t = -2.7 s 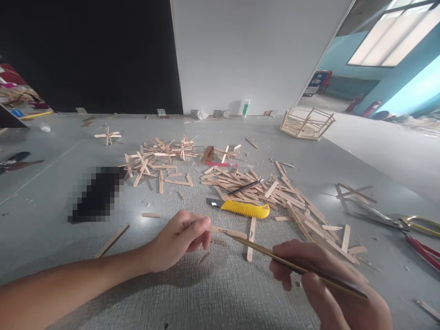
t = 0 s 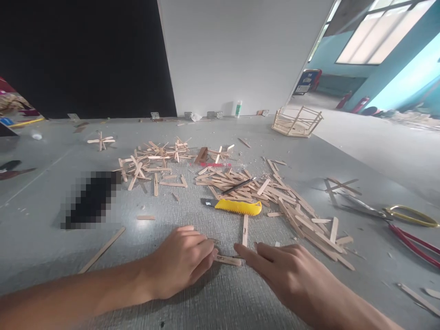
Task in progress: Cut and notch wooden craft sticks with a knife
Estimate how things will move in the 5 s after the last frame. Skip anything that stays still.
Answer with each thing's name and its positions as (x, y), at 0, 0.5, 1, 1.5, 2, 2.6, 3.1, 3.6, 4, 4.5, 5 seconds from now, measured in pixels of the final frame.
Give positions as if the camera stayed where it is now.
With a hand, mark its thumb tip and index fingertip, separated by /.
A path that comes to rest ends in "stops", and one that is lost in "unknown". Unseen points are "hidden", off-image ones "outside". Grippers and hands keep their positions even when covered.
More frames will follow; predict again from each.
notched wooden craft stick: (224, 259) (224, 260) (223, 259) (222, 257) (223, 255) (224, 255) (224, 255) (224, 252) (223, 250) (222, 250) (220, 235)
slim metal craft knife: (256, 247) (255, 246) (256, 248) (256, 249) (257, 249) (260, 257) (258, 252) hidden hidden hidden (239, 245)
left hand: (214, 249)/(202, 264) (213, 251)/(200, 265) (214, 250)/(200, 264) (215, 252)/(200, 267) (213, 249)/(201, 266) (212, 249)/(200, 264) (212, 249)/(199, 264) (211, 250)/(200, 264) (212, 249)/(201, 263) (215, 250)/(202, 265) (208, 245)/(206, 254)
right hand: (264, 260)/(237, 247) (259, 265)/(235, 250) (264, 271)/(237, 250) (256, 279)/(236, 255) (260, 270)/(236, 252) (267, 268)/(240, 254) (267, 269)/(240, 251) (267, 266)/(241, 255) (262, 265)/(239, 254) (260, 267)/(237, 252) (256, 253)/(241, 222)

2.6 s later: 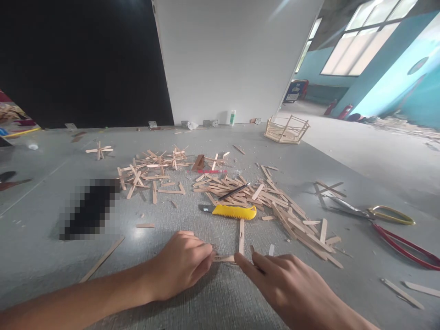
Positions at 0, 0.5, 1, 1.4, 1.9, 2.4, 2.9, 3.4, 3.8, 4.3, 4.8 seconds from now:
notched wooden craft stick: (222, 258) (222, 258) (222, 256) (221, 254) (220, 254) (218, 239) (216, 236) (216, 235) (216, 243) (223, 267) (215, 253)
slim metal craft knife: (256, 258) (254, 254) hidden hidden hidden (236, 247) (240, 252) (226, 267) (230, 258) (239, 275) hidden
left hand: (211, 253)/(200, 269) (211, 254)/(199, 269) (210, 255)/(200, 269) (210, 253)/(201, 268) (213, 254)/(201, 269) (207, 249)/(205, 258) (206, 243)/(204, 257) (211, 249)/(208, 262) (209, 259)/(210, 269) (211, 280)/(217, 283) (204, 273)/(216, 267)
right hand: (263, 270)/(237, 257) (263, 270)/(237, 254) (262, 267)/(238, 258) (258, 266)/(237, 257) (256, 269)/(235, 255) (252, 255)/(237, 225) (244, 254)/(233, 234) (226, 275)/(219, 262) (231, 269)/(233, 263) (250, 282)/(252, 278) unknown

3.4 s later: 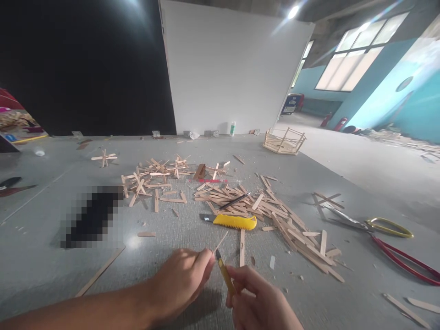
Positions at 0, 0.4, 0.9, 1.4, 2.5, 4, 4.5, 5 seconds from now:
notched wooden craft stick: (218, 246) (218, 253) (225, 278) (217, 264) (223, 240) (222, 243) stops
slim metal craft knife: (228, 279) (232, 269) (240, 287) hidden (243, 285) (240, 243) (244, 250) (243, 243)
left hand: (212, 259)/(210, 274) (211, 269)/(212, 280) (213, 292)/(218, 296) (206, 284)/(218, 278) (218, 245)/(216, 267) (214, 258)/(202, 278) (210, 257)/(201, 279) (210, 259)/(200, 280)
right hand: (228, 288)/(220, 274) (233, 280)/(234, 275) (251, 295)/(254, 291) unknown

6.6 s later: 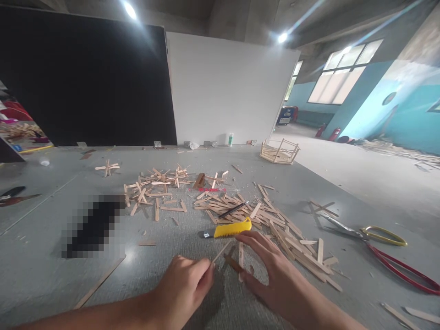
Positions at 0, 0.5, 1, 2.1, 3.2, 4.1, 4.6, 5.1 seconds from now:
notched wooden craft stick: (219, 254) (219, 253) (219, 253) (218, 256) (219, 253) (224, 246) (230, 265) (226, 258)
slim metal craft knife: (236, 267) (236, 267) (236, 269) (236, 269) (235, 250) (247, 255) (259, 266) (277, 282)
left hand: (210, 265)/(200, 286) (208, 266)/(200, 289) (210, 265)/(200, 288) (209, 266)/(202, 290) (209, 265)/(200, 289) (216, 252)/(209, 278) (214, 267)/(207, 300) (209, 259)/(203, 296)
right hand: (252, 265)/(236, 237) (250, 272)/(239, 245) (244, 271)/(241, 252) (246, 269)/(246, 267) (248, 266)/(234, 242) (251, 257)/(248, 278) (242, 265)/(253, 292) (259, 239)/(261, 258)

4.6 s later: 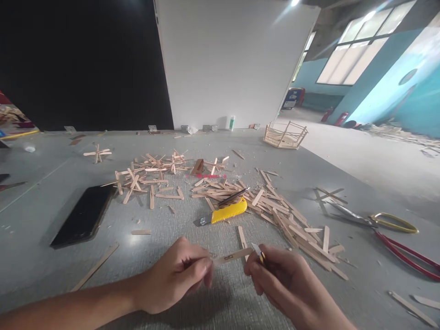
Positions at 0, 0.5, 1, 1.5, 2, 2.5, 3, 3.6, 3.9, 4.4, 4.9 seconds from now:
notched wooden craft stick: (230, 257) (226, 250) (229, 265) (231, 267) (232, 269) (217, 237) (218, 253) (218, 249) stops
slim metal craft knife: (263, 259) (282, 275) (269, 270) (263, 249) (261, 248) (269, 240) (255, 265) (250, 276) (248, 275) stops
left hand: (213, 260)/(205, 293) (207, 252)/(201, 290) (212, 259)/(204, 294) (218, 269)/(213, 284) (217, 264)/(212, 281) (208, 239)/(202, 261) (211, 251)/(203, 273) (209, 251)/(203, 271) (208, 248)/(201, 268) stops
right hand: (244, 259)/(255, 286) (263, 229)/(264, 248) (244, 246)/(246, 260) (244, 244)/(252, 258) (250, 235)/(256, 258) (259, 234)/(248, 232) (253, 269)/(236, 249) (249, 276)/(226, 260) (248, 275)/(225, 259) (247, 273)/(225, 260) (245, 269)/(226, 259)

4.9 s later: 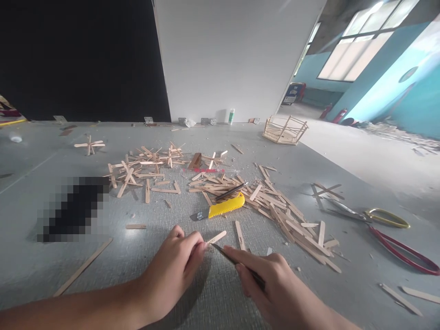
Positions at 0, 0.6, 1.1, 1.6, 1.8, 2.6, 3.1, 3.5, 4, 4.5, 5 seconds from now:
slim metal craft knife: (242, 268) (222, 252) (217, 252) (216, 250) (213, 250) (222, 241) (226, 256) (243, 265) (247, 262) (244, 259) (235, 246)
left hand: (204, 244)/(198, 262) (205, 244)/(196, 267) (205, 245)/(195, 267) (203, 245)/(195, 266) (203, 244)/(194, 266) (204, 248)/(197, 269) (204, 244)/(197, 266) (204, 239)/(197, 263) (199, 242)/(196, 265) (204, 251)/(206, 269) (204, 241)/(201, 265)
right hand: (241, 264)/(222, 253) (239, 268)/(219, 251) (234, 262)/(218, 268) (238, 267)/(219, 267) (241, 280)/(216, 270) (231, 236)/(237, 261) (242, 265)/(220, 249) (247, 269)/(228, 246) (254, 266)/(235, 244) (253, 265)/(235, 244) (257, 267)/(236, 241)

